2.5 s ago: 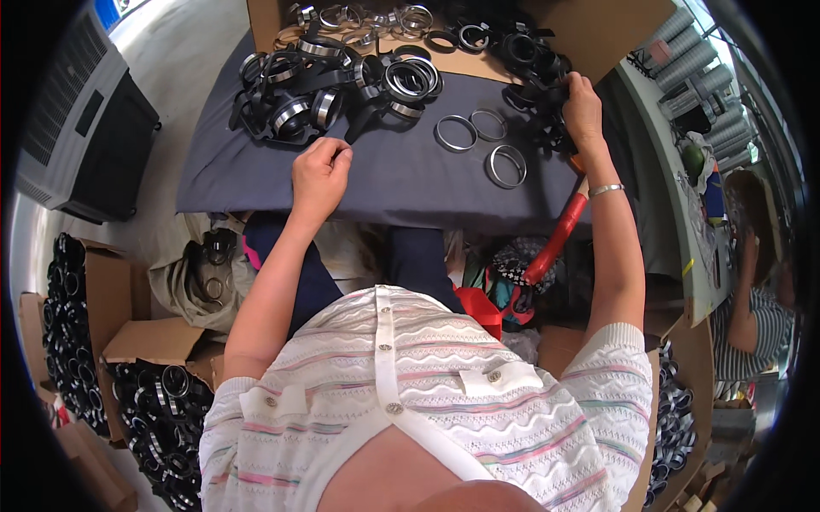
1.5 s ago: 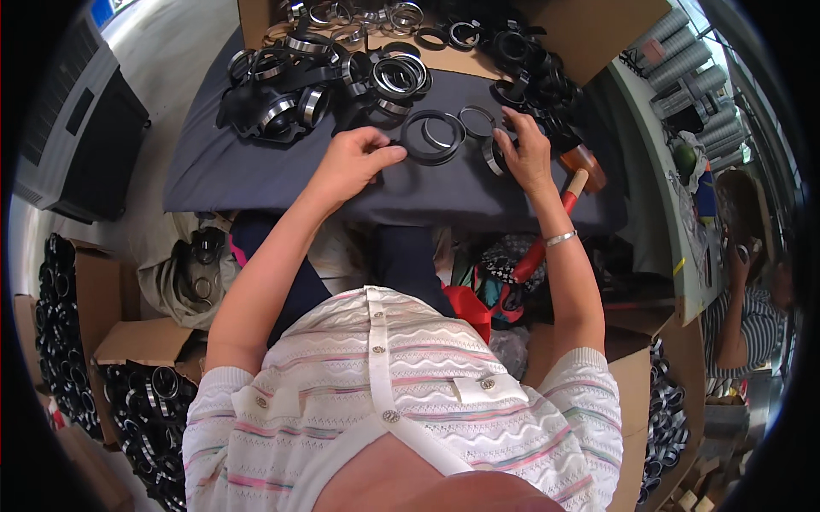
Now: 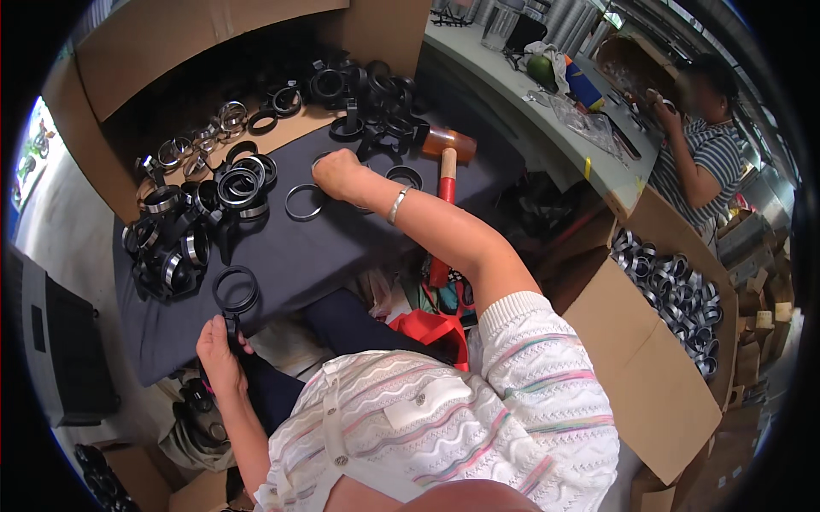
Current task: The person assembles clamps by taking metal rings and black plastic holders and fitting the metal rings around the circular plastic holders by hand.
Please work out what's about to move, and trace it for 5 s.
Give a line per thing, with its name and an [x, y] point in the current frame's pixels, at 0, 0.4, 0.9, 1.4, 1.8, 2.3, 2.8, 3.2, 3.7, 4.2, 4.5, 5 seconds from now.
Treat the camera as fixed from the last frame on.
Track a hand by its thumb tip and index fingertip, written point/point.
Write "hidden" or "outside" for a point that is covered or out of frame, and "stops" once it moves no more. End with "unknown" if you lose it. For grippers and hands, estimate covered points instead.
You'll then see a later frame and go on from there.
black plastic holder: [234, 293] [234, 305] [233, 302] [237, 304] [237, 307] [235, 307] [233, 308] [233, 308] [223, 303] [211, 297] [203, 293] [211, 189]
metal ring: [305, 202] [277, 234] [291, 237] [283, 254] [249, 283] [233, 303] [230, 302] [229, 304] [224, 296] [219, 286] [215, 279] [215, 179]
left hand: [219, 313]/[230, 326] [239, 335]/[245, 341] [240, 333]/[251, 344] [243, 336]/[254, 344] [244, 337]/[256, 347] [246, 334]/[258, 343] [246, 333]/[258, 342] [248, 335]/[259, 345] [249, 334]/[258, 339] [242, 338]/[252, 338] [194, 319]/[207, 307] [236, 281]/[230, 279]
right hand: [328, 181]/[327, 177] [281, 222]/[283, 229] [309, 238]/[298, 209] [300, 265]/[257, 234] [268, 285]/[216, 280] [247, 316]/[212, 288] [246, 319]/[213, 288] [239, 323]/[213, 292] [212, 334]/[197, 309] [214, 340]/[193, 315] [235, 289]/[197, 274] [199, 143]/[192, 145]

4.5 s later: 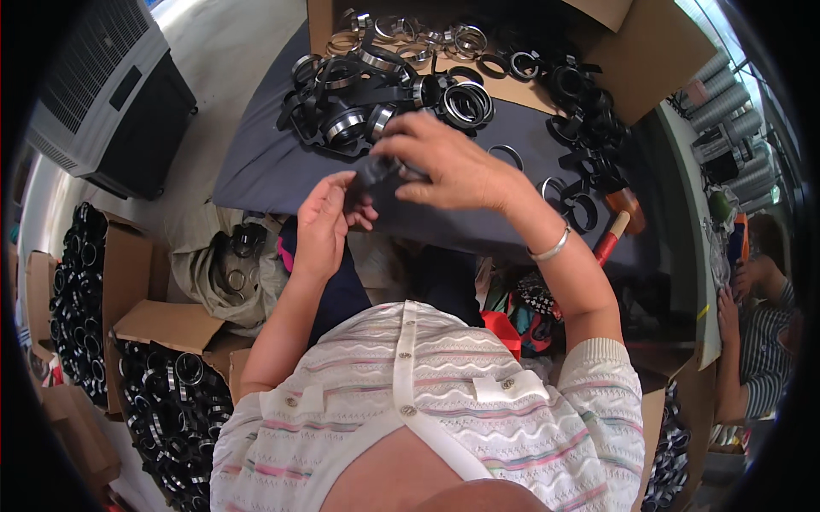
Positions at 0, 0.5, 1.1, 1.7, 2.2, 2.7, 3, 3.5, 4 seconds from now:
black plastic holder: [379, 169] [449, 88] stops
metal ring: [400, 166] [456, 83] [449, 91] stops
metal ring: [506, 159] [506, 159] [506, 159] [506, 159] [506, 159] [506, 159] [506, 159] [489, 157] [439, 198]
black plastic holder: hidden hidden hidden hidden [574, 153] [475, 193] [435, 194] [430, 224] [407, 211]
stack of metal rings: hidden hidden [426, 50] [520, 112] stops
left hand: [344, 183]/[362, 182] [400, 179]/[396, 174] [401, 183]/[398, 181] [400, 179]/[397, 177] [399, 180]/[395, 177] [414, 174]/[436, 199] [387, 206]/[408, 229] [394, 240]/[391, 248] [376, 238]/[378, 244]
right hand: [409, 189]/[383, 147] [456, 41]/[438, 36] [433, 67]/[422, 58] [537, 124]/[540, 106] [586, 147]/[584, 146] [491, 183]/[486, 169] [455, 196]/[459, 160] [489, 179]/[498, 125] [450, 223]/[430, 160]

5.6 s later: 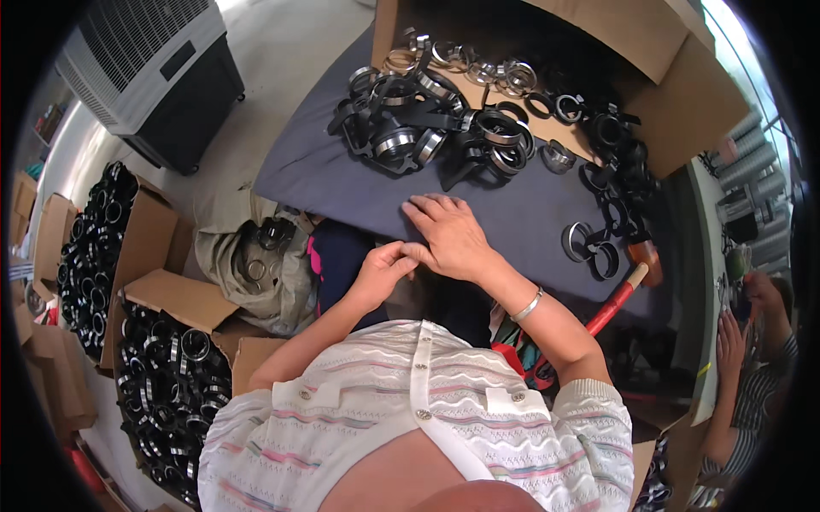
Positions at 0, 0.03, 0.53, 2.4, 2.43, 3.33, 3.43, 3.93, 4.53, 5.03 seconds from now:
black plastic holder: [422, 241] [424, 240] [475, 107] hidden hidden hidden hidden hidden hidden hidden
stack of metal rings: [557, 156] [557, 156] hidden [538, 175] [535, 179] [562, 192] stops
black plastic holder: hidden hidden hidden [428, 176] [435, 175] [449, 170] [441, 172] [400, 213] [428, 232] [422, 225]
metal ring: hidden hidden hidden hidden hidden [481, 240] [475, 240] [493, 201] [495, 218] [512, 226]
left hand: [419, 259]/[422, 260] [416, 256]/[419, 257] [426, 178]/[423, 167] [434, 214]/[434, 217] [443, 213]/[441, 214] [459, 228]/[451, 216] [453, 228]/[445, 220] [401, 238]/[395, 236] [420, 266]/[418, 261] [411, 254]/[408, 262]
right hand: [409, 246]/[411, 204] [414, 249]/[414, 205] [474, 113]/[467, 74] [540, 184]/[540, 187] [537, 191]/[536, 194] [542, 194]/[547, 185] [503, 212]/[493, 210] [511, 217]/[513, 207] [485, 230]/[515, 207] [503, 247]/[525, 197]

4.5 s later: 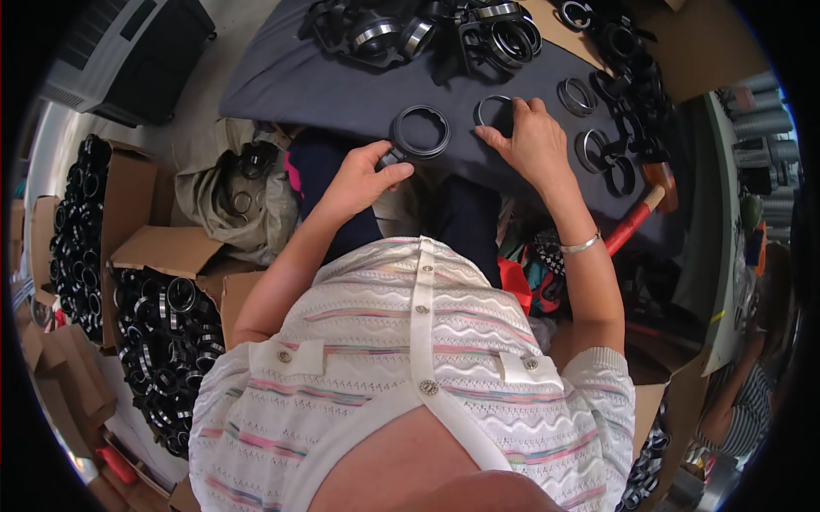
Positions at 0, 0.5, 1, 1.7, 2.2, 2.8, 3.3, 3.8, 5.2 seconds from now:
black plastic holder: [419, 133] [411, 127] [410, 124] [429, 127] [430, 136] [400, 143] [392, 134] [574, 39] [558, 52]
metal ring: [497, 118] [518, 127] [500, 121] [503, 126] [435, 129] [406, 134] [402, 124] [573, 49] [559, 56]
left hand: [412, 172]/[409, 167] [401, 159]/[398, 169] [396, 156]/[396, 169] [410, 156]/[406, 172] [416, 162]/[412, 178] [399, 164]/[400, 176] [398, 162]/[400, 174] [450, 97]/[451, 101] [465, 116]/[461, 114]
right hand: [486, 130]/[519, 108] [508, 149]/[532, 94] [520, 136]/[506, 94] [512, 149]/[487, 98] [443, 147]/[415, 101] [408, 152]/[387, 113] [395, 137]/[385, 97] [583, 25]/[585, 21] [640, 71]/[637, 74]

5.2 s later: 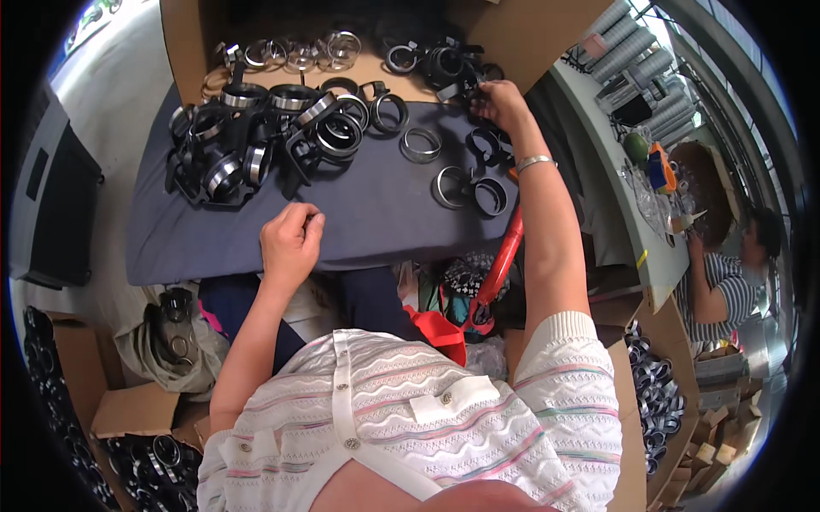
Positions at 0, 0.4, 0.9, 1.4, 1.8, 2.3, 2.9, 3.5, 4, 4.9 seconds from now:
black plastic holder: hidden [495, 85] [439, 83] [350, 189] [366, 216] [369, 218] [366, 214] [363, 216] [366, 210] [354, 202]
left hand: [322, 217]/[318, 217] [401, 321]/[407, 324] [378, 195]/[378, 174] [335, 223]/[322, 233] [351, 236]/[333, 236] [355, 240]/[330, 242] [352, 235]/[331, 236] [351, 236]/[331, 236] [351, 232]/[326, 236] [344, 229]/[320, 232]
right hand: [477, 80]/[476, 84] [510, 79]/[512, 89] [457, 84]/[450, 91] [378, 174]/[376, 164] [383, 83]/[382, 74] [356, 69]/[356, 68] [417, 45]/[418, 36] [358, 70]/[360, 67] [467, 102]/[467, 97] [464, 224]/[467, 223]

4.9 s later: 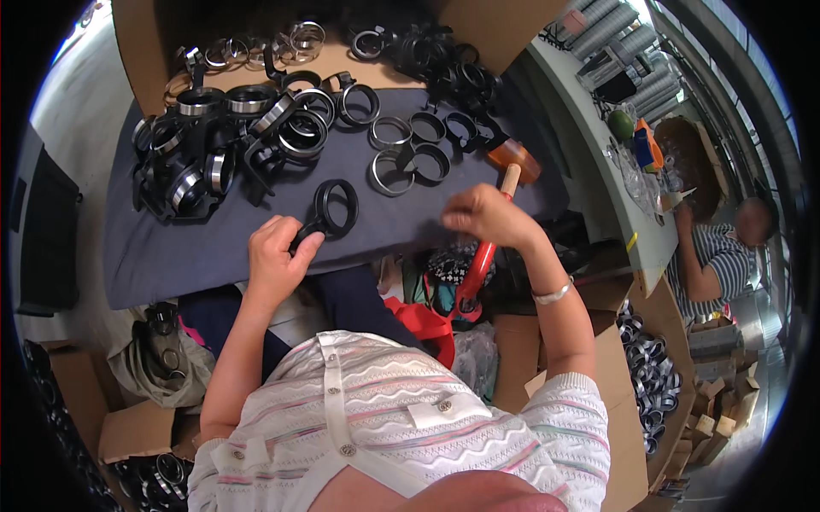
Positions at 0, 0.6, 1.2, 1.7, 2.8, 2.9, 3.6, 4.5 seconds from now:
black plastic holder: [332, 210] [343, 208] [352, 223] [333, 217] [334, 216] [334, 215] [335, 228] [343, 216]
left hand: [323, 239]/[298, 244] [329, 236]/[301, 242] [343, 248]/[314, 254] [313, 242]/[295, 245] [314, 243]/[295, 245] [312, 244]/[293, 246] [321, 262]/[298, 261] [333, 248]/[311, 246]
right hand: [448, 226]/[452, 224] [442, 175]/[442, 163] [423, 142]/[411, 133] [444, 121]/[443, 93] [734, 199]/[772, 126] [734, 225]/[776, 152] [711, 255]/[745, 232] [437, 137]/[436, 128]

